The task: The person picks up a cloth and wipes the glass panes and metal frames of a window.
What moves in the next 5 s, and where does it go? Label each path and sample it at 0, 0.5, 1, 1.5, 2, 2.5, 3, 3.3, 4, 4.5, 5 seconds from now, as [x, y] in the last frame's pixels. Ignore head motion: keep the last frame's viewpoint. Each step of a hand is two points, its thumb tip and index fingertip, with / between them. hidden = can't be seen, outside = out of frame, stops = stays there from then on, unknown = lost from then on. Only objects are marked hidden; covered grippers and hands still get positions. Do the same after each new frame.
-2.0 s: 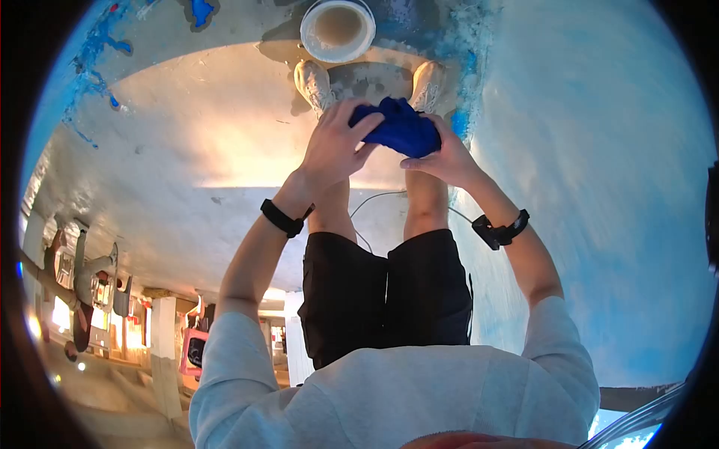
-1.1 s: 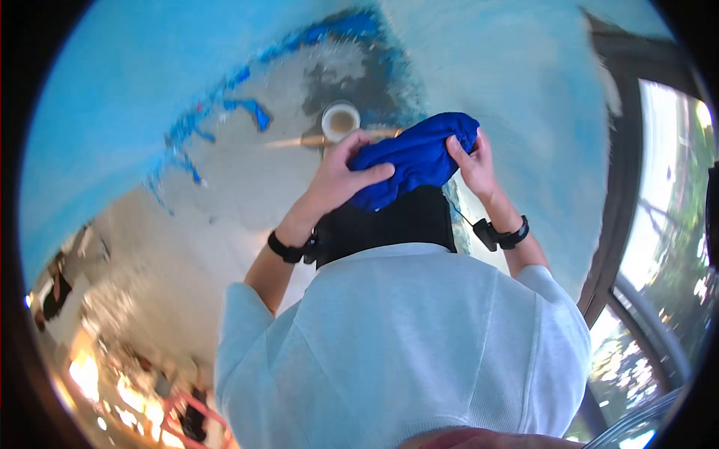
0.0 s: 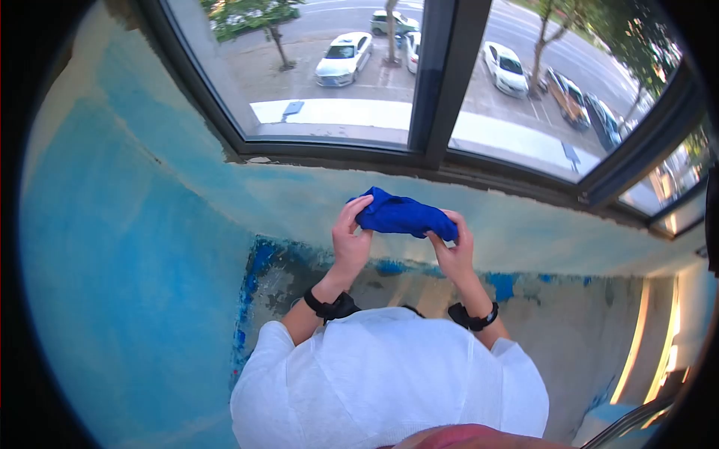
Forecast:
blue cloth: [404, 216] [364, 25] [216, 33] [208, 52] [426, 34] [269, 26] [239, 60] [369, 27] [235, 53] [256, 72] [414, 107]
left hand: [372, 220]/[373, 196] [362, 39]/[353, 16] [231, 45]/[215, 29] [221, 56]/[205, 45] [444, 64]/[438, 33] [288, 47]/[274, 28] [257, 74]/[230, 63] [394, 50]/[381, 24] [250, 70]/[228, 55] [280, 89]/[246, 77] [411, 131]/[417, 109]
right hand: [429, 231]/[438, 214] [399, 39]/[443, 25] [235, 45]/[225, 31] [219, 64]/[206, 52] [454, 56]/[461, 32] [286, 36]/[295, 8] [243, 73]/[241, 54] [409, 44]/[407, 22] [240, 67]/[240, 49] [265, 85]/[257, 71] [428, 116]/[447, 112]

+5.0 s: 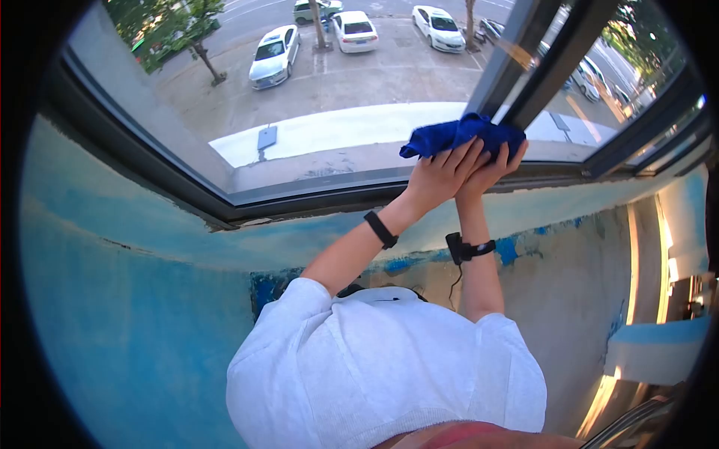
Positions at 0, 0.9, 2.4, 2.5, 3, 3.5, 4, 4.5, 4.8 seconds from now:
blue cloth: [466, 137] [246, 179] [336, 134] [398, 126] [403, 125] [201, 173] [441, 16] [377, 6] [173, 128]
left hand: [466, 166]/[477, 142] [277, 187]/[242, 181] [363, 157]/[347, 138] [423, 153]/[420, 132] [421, 153]/[425, 132] [230, 174]/[199, 168] [489, 66]/[483, 20] [425, 52]/[413, 6] [207, 107]/[177, 96]
right hand: [486, 148]/[506, 141] [269, 193]/[253, 181] [359, 155]/[362, 135] [428, 149]/[436, 127] [428, 143]/[450, 118] [221, 190]/[204, 175] [496, 55]/[508, 34] [429, 33]/[441, 6] [162, 149]/[158, 138]

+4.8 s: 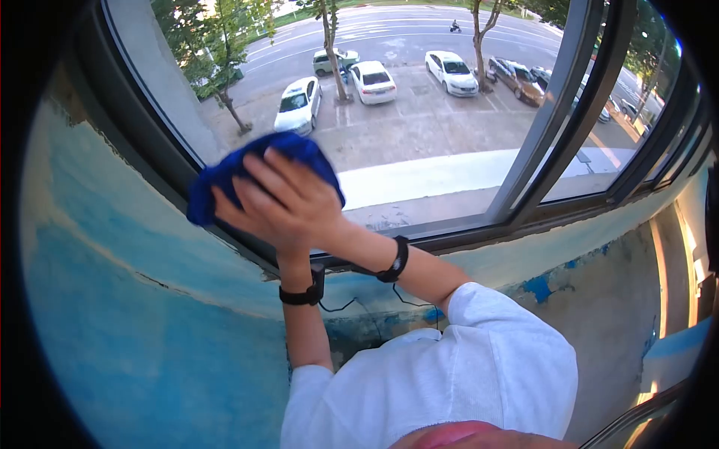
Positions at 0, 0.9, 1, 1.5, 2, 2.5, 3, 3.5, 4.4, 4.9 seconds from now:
blue cloth: [264, 174] [552, 150] [537, 167] [475, 213] [566, 199] [622, 144] [629, 150] [577, 182] [617, 123] [643, 136]
left hand: [296, 157]/[265, 142] [561, 177]/[566, 156] [544, 192]/[548, 172] [483, 227]/[483, 218] [572, 216]/[564, 214] [622, 155]/[623, 138] [631, 162]/[636, 149] [578, 194]/[582, 181] [617, 134]/[617, 116] [644, 146]/[647, 134]
right hand: [253, 194]/[255, 182] [578, 177]/[583, 159] [560, 189]/[569, 175] [480, 228]/[494, 214] [561, 228]/[576, 210] [624, 160]/[629, 147] [636, 164]/[640, 153] [579, 196]/[590, 183] [617, 140]/[621, 125] [647, 148]/[652, 140]

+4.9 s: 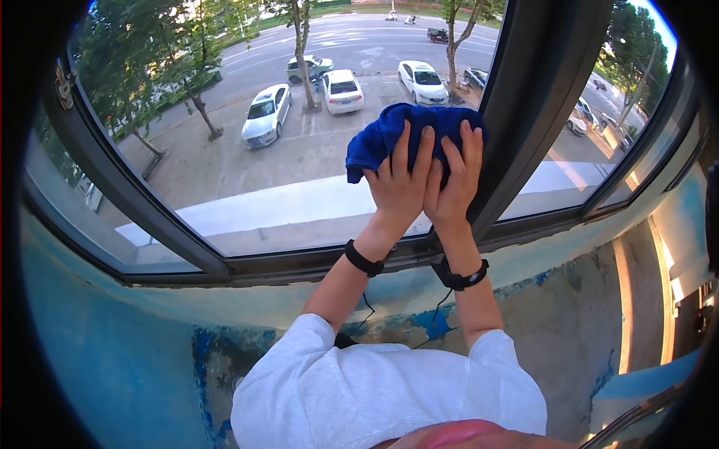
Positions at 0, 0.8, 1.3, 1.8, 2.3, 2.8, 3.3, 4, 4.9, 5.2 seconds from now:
blue cloth: [413, 137] [187, 188] [372, 147] [345, 172] [204, 209] [421, 186] [327, 213] [216, 149] [237, 161] [178, 195]
left hand: [432, 158]/[428, 130] [203, 207]/[187, 184] [391, 177]/[388, 143] [362, 196]/[364, 169] [221, 220]/[192, 205] [431, 214]/[436, 190] [329, 237]/[340, 217] [229, 148]/[202, 128] [252, 169]/[231, 146] [186, 204]/[168, 188]
right hand: [433, 162]/[443, 140] [199, 210]/[192, 196] [389, 174]/[404, 151] [355, 192]/[377, 174] [218, 228]/[205, 216] [430, 210]/[441, 190] [324, 227]/[345, 211] [208, 211]/[213, 156] [224, 202]/[234, 158] [165, 239]/[171, 199]

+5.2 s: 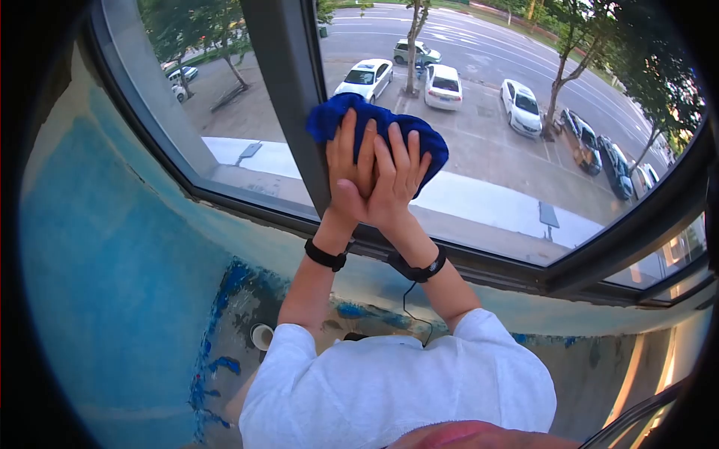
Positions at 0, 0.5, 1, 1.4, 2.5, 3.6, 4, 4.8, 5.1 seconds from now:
blue cloth: [377, 135] [600, 195] [606, 213] [589, 202] [556, 220] [430, 265] [533, 310] [612, 355] [674, 307]
dark-framed sliding window pane: [489, 118] [489, 118] [489, 118] [489, 118] [493, 121] [385, 91] [360, 137] stops
left hand: [372, 149]/[357, 120] [602, 212]/[612, 185] [607, 235]/[619, 214] [592, 223]/[600, 196] [564, 240]/[577, 218] [430, 257]/[420, 244] [527, 308]/[536, 289] [604, 368]/[615, 341] [664, 317]/[677, 300]
right hand: [339, 179]/[378, 137] [591, 218]/[630, 209] [594, 235]/[638, 226] [574, 225]/[625, 210] [570, 255]/[595, 256] [463, 272]/[470, 247] [495, 375]/[527, 326] [612, 360]/[618, 348] [681, 315]/[690, 303]

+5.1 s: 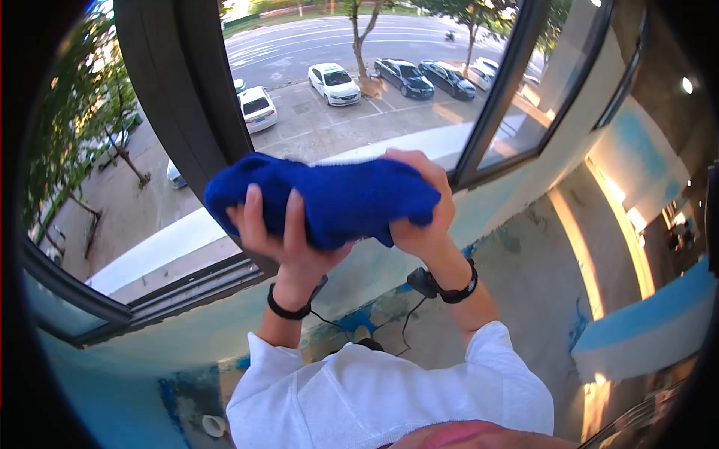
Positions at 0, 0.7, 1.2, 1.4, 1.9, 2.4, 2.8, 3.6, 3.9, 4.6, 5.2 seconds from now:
blue cloth: [324, 200] [327, 131] [457, 106] [449, 113] [316, 162] [312, 152] [347, 56] [369, 55] [280, 83] [479, 63] [401, 59]
left hand: [357, 218]/[293, 190] [351, 138]/[328, 111] [466, 122]/[469, 98] [459, 127]/[461, 101] [323, 172]/[305, 152] [317, 169]/[298, 143] [357, 67]/[337, 34] [372, 70]/[364, 39] [271, 109]/[250, 79] [481, 75]/[478, 54] [397, 76]/[379, 48]
right hand: [382, 191]/[395, 151] [351, 153]/[357, 136] [459, 128]/[475, 102] [450, 136]/[464, 106] [312, 196]/[330, 147] [319, 178]/[319, 141] [362, 73]/[364, 37] [378, 69]/[384, 34] [264, 118]/[266, 73] [486, 76]/[491, 55] [405, 74]/[405, 47]

